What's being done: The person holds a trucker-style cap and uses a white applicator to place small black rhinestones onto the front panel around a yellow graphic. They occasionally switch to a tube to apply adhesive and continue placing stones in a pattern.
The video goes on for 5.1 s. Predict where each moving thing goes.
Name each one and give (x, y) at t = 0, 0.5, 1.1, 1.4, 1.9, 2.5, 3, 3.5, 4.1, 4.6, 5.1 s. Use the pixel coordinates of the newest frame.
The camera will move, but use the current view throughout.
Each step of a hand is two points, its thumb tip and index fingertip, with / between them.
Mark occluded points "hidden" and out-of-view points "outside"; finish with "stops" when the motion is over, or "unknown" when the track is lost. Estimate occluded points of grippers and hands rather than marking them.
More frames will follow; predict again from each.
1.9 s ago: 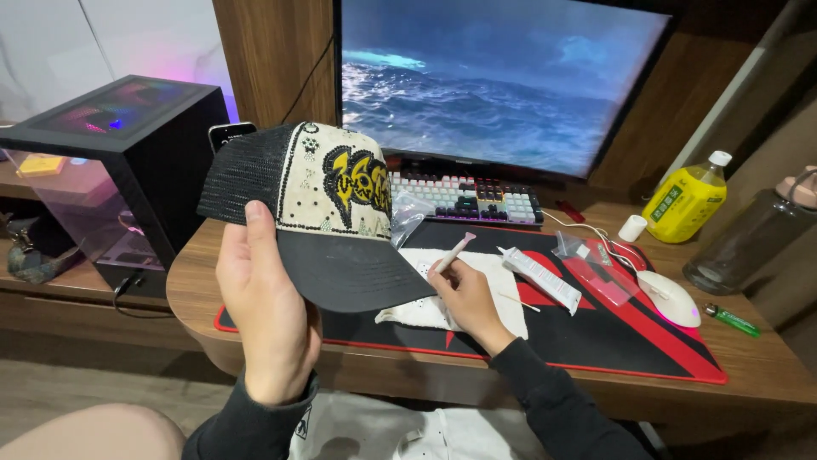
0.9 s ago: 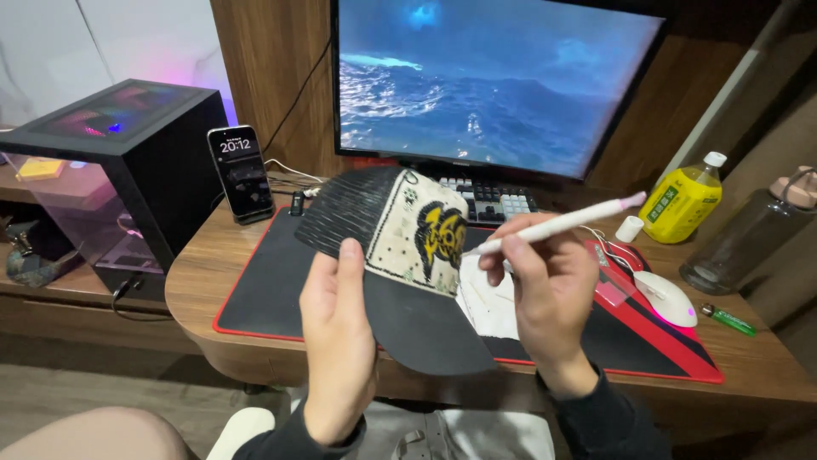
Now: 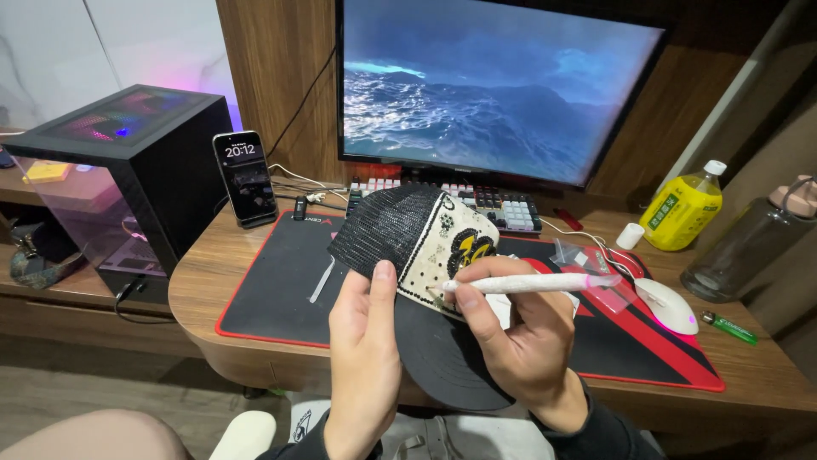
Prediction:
black and cream trucker cap with yellow graphic: (428, 281) (427, 281) (431, 283) (436, 295) (434, 285) (416, 262) (282, 206) (291, 210) (299, 216) (309, 220) (389, 251)
white applicator pen with pink end: (534, 282) (528, 283) (562, 248) (574, 232) (565, 225) (563, 206) (479, 249) (464, 252) (462, 251) (468, 249) (561, 210)
left hand: (383, 268)/(387, 307) (382, 266)/(381, 311) (382, 265)/(389, 305) (384, 261)/(397, 290) (378, 258)/(374, 262) (346, 251)/(372, 250) (215, 219)/(248, 207) (230, 218)/(259, 210) (238, 224)/(263, 216) (250, 223)/(276, 218) (330, 225)/(349, 240)
right hand: (463, 287)/(463, 277) (461, 288)/(461, 278) (509, 254)/(499, 256) (529, 240)/(516, 241) (525, 233)/(513, 234) (532, 207)/(524, 206) (456, 261)/(455, 257) (443, 266)/(442, 264) (443, 265)/(443, 267) (445, 262)/(445, 263) (525, 211)/(519, 214)

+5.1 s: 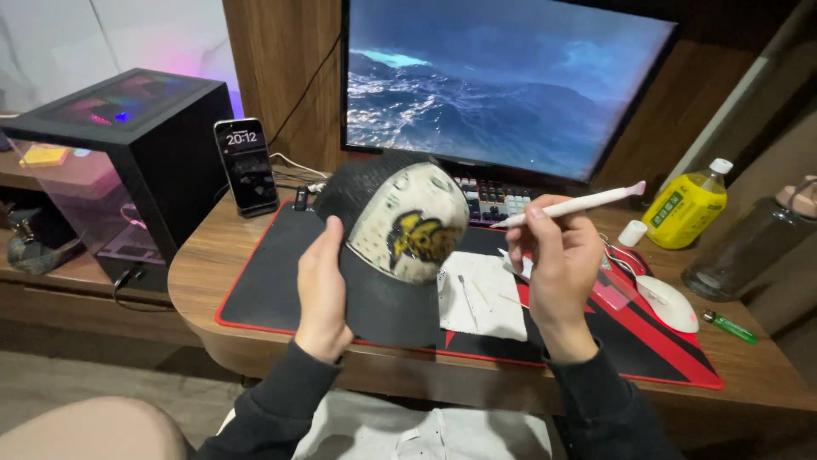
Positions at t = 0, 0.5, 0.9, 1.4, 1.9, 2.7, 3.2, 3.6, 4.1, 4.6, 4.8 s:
black and cream trucker cap with yellow graphic: (393, 243) (436, 267) (445, 276) (437, 281) (429, 285) (418, 285) (418, 285) (417, 285) (417, 285) (424, 292) (423, 292)
white applicator pen with pink end: (571, 206) (598, 221) (617, 234) (599, 237) (573, 242) (522, 258) (521, 260) (525, 255) (520, 260) (553, 239) (567, 245)
left hand: (334, 216)/(352, 231) (376, 230)/(403, 241) (381, 238)/(414, 243) (377, 244)/(413, 252) (367, 254)/(396, 258) (367, 254)/(393, 250) (368, 253)/(393, 247) (367, 253)/(389, 246) (366, 254)/(390, 246) (368, 253)/(391, 257) (361, 255)/(382, 256)
right hand: (534, 206)/(527, 209) (546, 220)/(535, 220) (551, 232)/(549, 231) (536, 235)/(533, 234) (511, 246)/(509, 242) (468, 264)/(468, 263) (468, 266)/(465, 264) (475, 261)/(473, 261) (465, 265)/(463, 262) (497, 242)/(497, 240) (515, 227)/(507, 219)

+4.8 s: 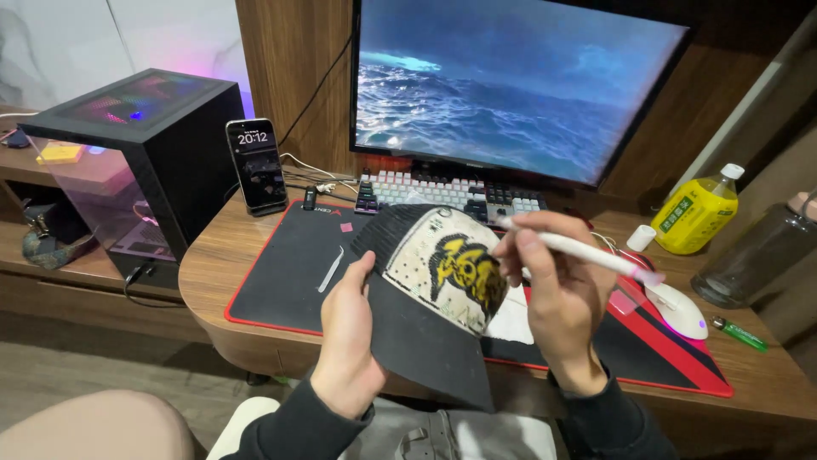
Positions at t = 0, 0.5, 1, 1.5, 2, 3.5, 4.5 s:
black and cream trucker cap with yellow graphic: (431, 294) (376, 243) (376, 221) (369, 232) (354, 222) (423, 260) (449, 275)
white applicator pen with pink end: (577, 250) (468, 282) (490, 263) (484, 282) (497, 294) (525, 314) (525, 314)
white adhesive tube: (582, 304) (582, 304) (582, 304) (582, 304) (582, 304) (706, 238) (701, 281)
left hand: (370, 256)/(391, 258) (310, 245)/(335, 244) (313, 224)/(346, 220) (305, 228)/(330, 227) (287, 214)/(308, 211) (354, 223)/(381, 218) (392, 229)/(400, 259)
right hand: (525, 232)/(517, 223) (425, 306)/(424, 259) (453, 284)/(469, 242) (497, 295)/(474, 278) (519, 294)/(490, 274) (672, 226)/(663, 154) (566, 265)/(571, 245)

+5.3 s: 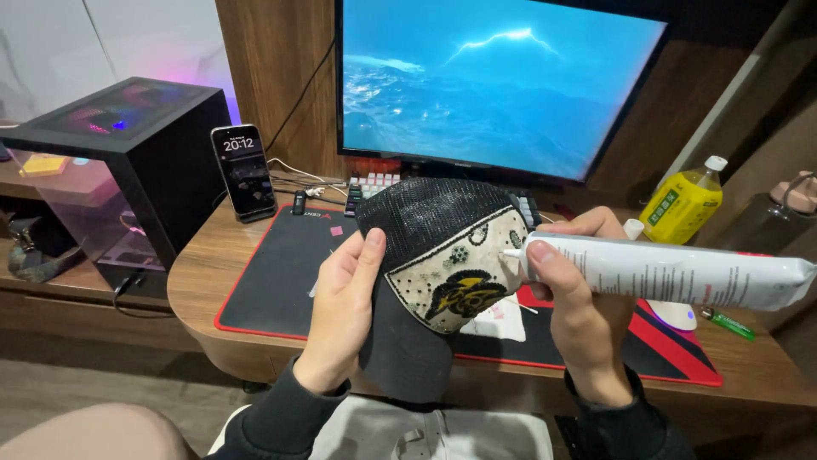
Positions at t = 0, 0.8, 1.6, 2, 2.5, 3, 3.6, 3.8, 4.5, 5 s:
white adhesive tube: (666, 272) (666, 271) (675, 274) (646, 288) (634, 287) (654, 291) (620, 273) (618, 272) (661, 279) (619, 271)
left hand: (376, 233)/(380, 268) (378, 234)/(384, 269) (376, 232)/(380, 268) (371, 232)/(362, 274) (371, 232)/(370, 270) (373, 231)/(383, 264) (373, 233)/(401, 243) (372, 230)/(400, 242) (374, 233)/(400, 248) (376, 235)/(399, 252)
right hand: (540, 244)/(556, 244) (538, 243)/(557, 246) (552, 241)/(569, 240) (528, 252)/(541, 247) (514, 248)/(531, 243) (532, 252)/(541, 248) (511, 238)/(523, 236) (512, 237)/(526, 236) (538, 231)/(546, 232) (508, 238)/(525, 235)

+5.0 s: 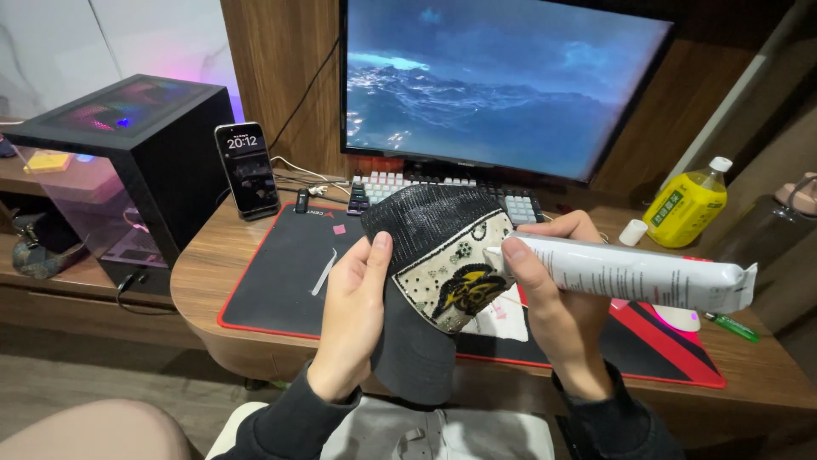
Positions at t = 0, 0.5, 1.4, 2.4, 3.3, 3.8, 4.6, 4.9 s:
black and cream trucker cap with yellow graphic: (431, 281) (432, 280) (440, 283) (441, 283) (341, 229) (292, 205) (308, 211) (307, 212)
white applicator pen with pink end: (498, 309) (498, 309) (498, 309) (498, 309) (498, 309) (498, 309) (479, 260) (473, 242)
white adhesive tube: (623, 272) (628, 272) (653, 259) (662, 254) (567, 222) (551, 239) (558, 276) (558, 276)
left hand: (379, 234)/(402, 252) (374, 239)/(396, 252) (387, 238)/(410, 257) (383, 236)/(390, 270) (272, 186)/(292, 209) (212, 169)/(243, 184) (231, 170)/(263, 180) (230, 174)/(262, 185)
right hand: (512, 238)/(528, 236) (513, 236)/(529, 234) (534, 229)/(548, 236) (546, 224)/(557, 235) (544, 227)/(573, 184) (541, 267)/(546, 220) (484, 274)/(475, 254) (467, 258)/(467, 219)

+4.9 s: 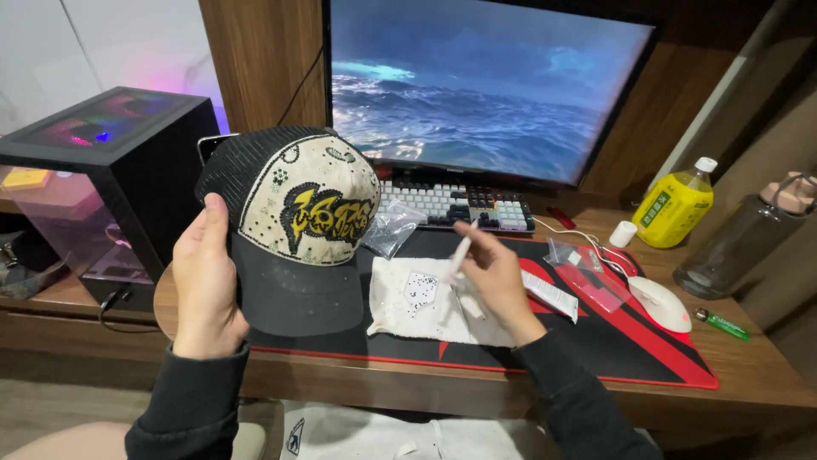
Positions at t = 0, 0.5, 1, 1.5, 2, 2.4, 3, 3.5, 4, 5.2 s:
black and cream trucker cap with yellow graphic: (294, 225) (301, 227) (303, 229) (305, 230) (377, 253) (434, 292) (443, 303) (443, 303) (440, 296) (315, 222)
white applicator pen with pink end: (461, 253) (464, 258) (455, 256) (455, 257) (566, 199) (682, 252) (677, 271) (667, 269) (685, 260) (461, 243)
left hand: (213, 188)/(246, 198) (220, 191)/(252, 200) (224, 193)/(257, 204) (228, 195)/(260, 204) (300, 211)/(326, 222) (362, 248)/(386, 270) (371, 256)/(396, 281) (371, 257)/(393, 285) (369, 250)/(400, 265) (233, 191)/(266, 200)
right hand: (458, 264)/(457, 225) (438, 273)/(439, 272) (433, 273)/(434, 278) (432, 274)/(433, 279) (521, 211)/(515, 212) (573, 248)/(557, 251) (558, 259)/(547, 265) (553, 258)/(543, 262) (575, 246)/(563, 249) (432, 257)/(435, 262)

